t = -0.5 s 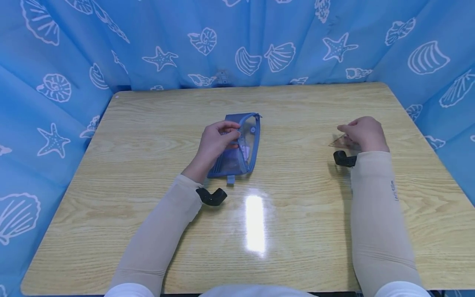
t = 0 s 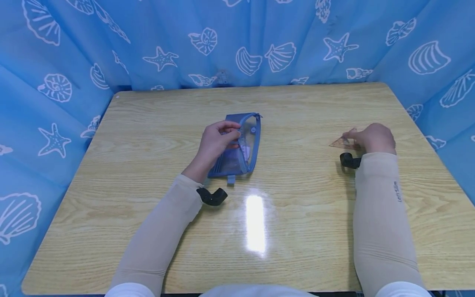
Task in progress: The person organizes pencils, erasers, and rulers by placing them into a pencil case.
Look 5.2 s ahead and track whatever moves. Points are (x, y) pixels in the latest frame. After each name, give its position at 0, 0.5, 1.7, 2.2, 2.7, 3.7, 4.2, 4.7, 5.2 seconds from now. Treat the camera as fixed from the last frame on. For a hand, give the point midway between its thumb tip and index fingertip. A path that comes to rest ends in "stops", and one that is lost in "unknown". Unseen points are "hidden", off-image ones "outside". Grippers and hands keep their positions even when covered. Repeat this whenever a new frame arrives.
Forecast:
translucent triangular ruler: (346, 141) (346, 140) (342, 138) (335, 136) (325, 132) (299, 133) (284, 137) (275, 139) (267, 140)
right hand: (356, 141) (352, 142) (352, 138) (350, 130) (341, 127) (315, 127) (300, 130) (290, 132) (282, 134)

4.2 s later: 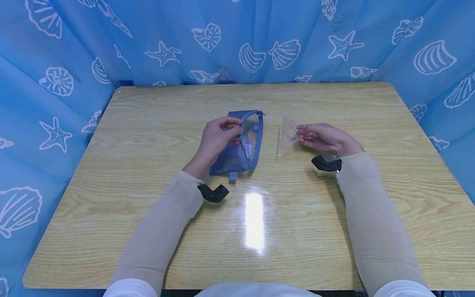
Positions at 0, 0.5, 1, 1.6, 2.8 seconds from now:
translucent triangular ruler: (288, 135) (279, 138) (270, 139) (261, 140) hidden
right hand: (304, 129) (293, 131) (285, 132) (280, 136) unknown

